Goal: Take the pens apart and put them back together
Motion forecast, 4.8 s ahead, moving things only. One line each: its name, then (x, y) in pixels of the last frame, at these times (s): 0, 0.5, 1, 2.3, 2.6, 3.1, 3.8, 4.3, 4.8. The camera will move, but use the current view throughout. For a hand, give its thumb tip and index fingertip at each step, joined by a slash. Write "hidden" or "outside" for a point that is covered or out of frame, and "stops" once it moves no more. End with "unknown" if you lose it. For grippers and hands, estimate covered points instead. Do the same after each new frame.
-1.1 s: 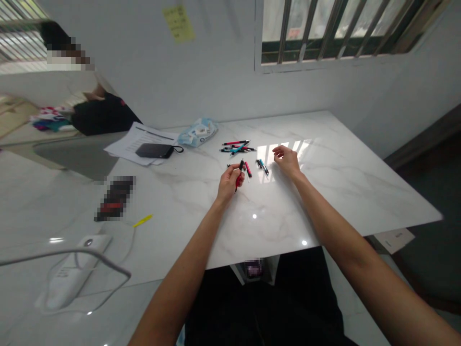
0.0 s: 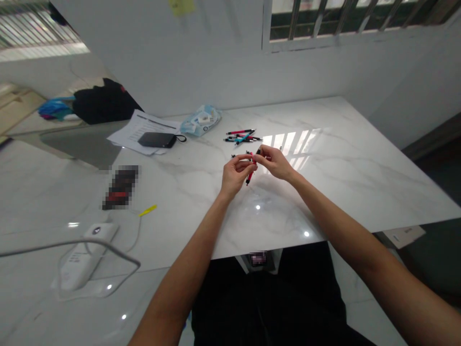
black pen grip section: (258, 154) (256, 155) (256, 155) (258, 154) (257, 154) (274, 123) (282, 148) stops
right hand: (251, 157)/(264, 162) (251, 162)/(251, 158) (253, 163)/(250, 150) (253, 161)/(253, 149) (254, 161)/(254, 149) (272, 129)/(277, 117) (281, 154)/(280, 144) (283, 156)/(278, 147) (277, 151)/(274, 147)

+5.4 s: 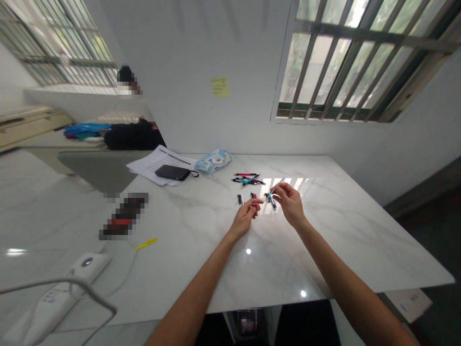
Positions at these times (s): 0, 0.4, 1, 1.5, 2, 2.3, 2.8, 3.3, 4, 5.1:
red pen barrel: (254, 209) (241, 204) (246, 203) (249, 207) (249, 209) (251, 209) (255, 215) (267, 205) (294, 184) (294, 201)
thin pen refill: (270, 193) (258, 207) (290, 201) (289, 201) hidden hidden hidden hidden hidden hidden
left hand: (259, 207)/(262, 204) (253, 198)/(251, 201) (259, 202)/(256, 201) (262, 205)/(258, 202) (266, 208)/(260, 206) (264, 207)/(263, 203) (262, 207)/(262, 204) (259, 203)/(254, 205) (265, 209)/(261, 206) (270, 213)/(263, 211)
right hand: (272, 189)/(272, 191) (259, 212)/(259, 213) (291, 203)/(290, 200) (290, 202)/(287, 199) (263, 213)/(261, 211) (271, 207)/(267, 204) (285, 198)/(280, 196) (261, 207)/(265, 205) (297, 190)/(299, 189) (264, 214)/(265, 209)

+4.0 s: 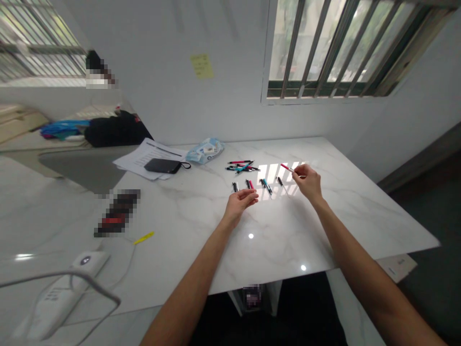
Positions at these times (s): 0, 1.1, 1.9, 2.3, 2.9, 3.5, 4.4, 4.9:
red pen barrel: (287, 168) (287, 186) stops
teal pen barrel: (243, 168) (243, 168) (243, 168) (243, 168) (246, 167) (243, 165) (255, 193) (254, 194)
black pen grip section: hidden hidden hidden hidden hidden (232, 164) (260, 190) (260, 190)
left hand: (259, 194)/(255, 192) (263, 198)/(258, 197) (259, 193)/(257, 191) (253, 191)/(252, 189) (248, 190)/(247, 189) (244, 190)/(247, 180) (258, 194)/(261, 187) (256, 194)/(258, 189)
right hand: (291, 174)/(293, 172) (258, 200)/(259, 195) (276, 182)/(275, 182) (281, 186)/(276, 187) (256, 162)/(249, 162) (249, 167)/(246, 166) (262, 182)/(271, 191) (261, 182)/(270, 193)

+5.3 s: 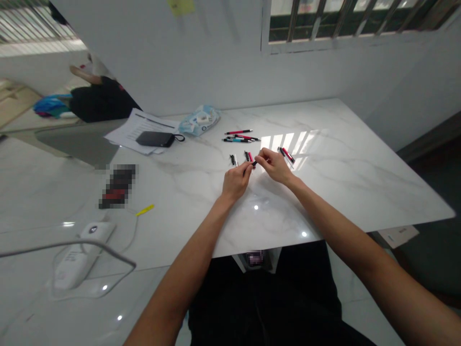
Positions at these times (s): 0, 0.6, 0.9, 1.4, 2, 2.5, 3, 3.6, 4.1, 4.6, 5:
teal pen barrel: (249, 167) (248, 167) (238, 166) (236, 163) (235, 164) (233, 164) (235, 165) (242, 172) (245, 171) (247, 178) (248, 176)
black pen grip section: (254, 163) (254, 162) (246, 160) (244, 157) (245, 156) (243, 157) (244, 157) hidden hidden (255, 158) (255, 158)
left hand: (251, 166)/(255, 163) (252, 163)/(254, 163) (246, 159)/(248, 161) (244, 157)/(246, 160) (244, 158)/(247, 161) (243, 158)/(246, 160) (245, 159)/(247, 160) (258, 168)/(253, 167) stops
right hand: (255, 157)/(262, 164) (257, 158)/(258, 152) (286, 138)/(287, 133) (298, 145)/(299, 140) (290, 169)/(291, 170) (292, 160)/(290, 156) (288, 162)/(286, 160) (246, 159)/(263, 167) (251, 163)/(254, 162) (252, 164)/(252, 153) (253, 164)/(252, 154)

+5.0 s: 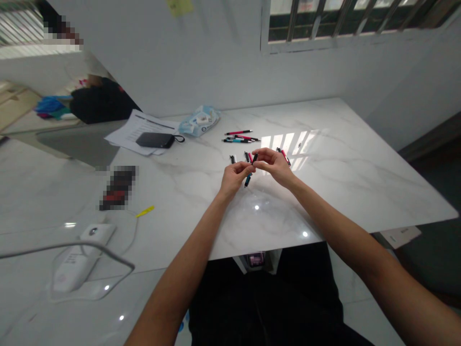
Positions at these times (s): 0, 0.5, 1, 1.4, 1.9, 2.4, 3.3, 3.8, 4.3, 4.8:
teal pen barrel: (248, 178) (248, 178) (249, 178) (249, 178) (250, 178) (247, 178) (244, 175) (245, 175) (244, 176) (240, 165)
black pen grip section: (255, 159) (254, 159) (255, 158) (256, 159) (257, 157) (261, 150) (299, 148) stops
thin pen refill: hidden hidden hidden hidden hidden (255, 162) (250, 157) (252, 156) (251, 157) (260, 148)
right hand: (253, 165)/(252, 154) (254, 164)/(253, 154) (254, 163)/(252, 150) (255, 163)/(253, 150) (255, 163)/(254, 150) (259, 156)/(260, 142) (303, 150)/(303, 145) (300, 151)/(299, 145) (247, 166)/(247, 163) (263, 150)/(263, 149)

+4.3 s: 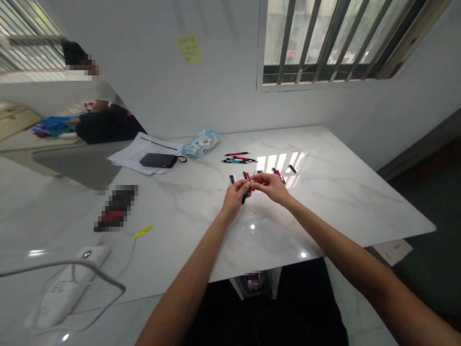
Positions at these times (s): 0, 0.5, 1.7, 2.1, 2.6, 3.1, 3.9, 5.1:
teal pen barrel: (246, 194) (241, 184) (234, 185) (237, 187) (241, 189) (243, 190) (246, 191) (254, 190)
thin pen refill: (253, 178) (261, 170) (301, 173) (297, 173) (298, 175) stops
left hand: (252, 182)/(252, 185) (252, 180)/(251, 183) (250, 183)/(246, 183) (254, 185)/(249, 185) (258, 190)/(251, 188) (260, 192)/(255, 187) (250, 184)/(250, 179) (251, 182)/(246, 182)
right hand: (249, 185)/(248, 182) (262, 171)/(262, 170) (304, 176)/(303, 174) (299, 174)/(296, 173) (276, 183)/(271, 173) (257, 196)/(251, 190) (292, 172)/(286, 168) (265, 178)/(265, 178)

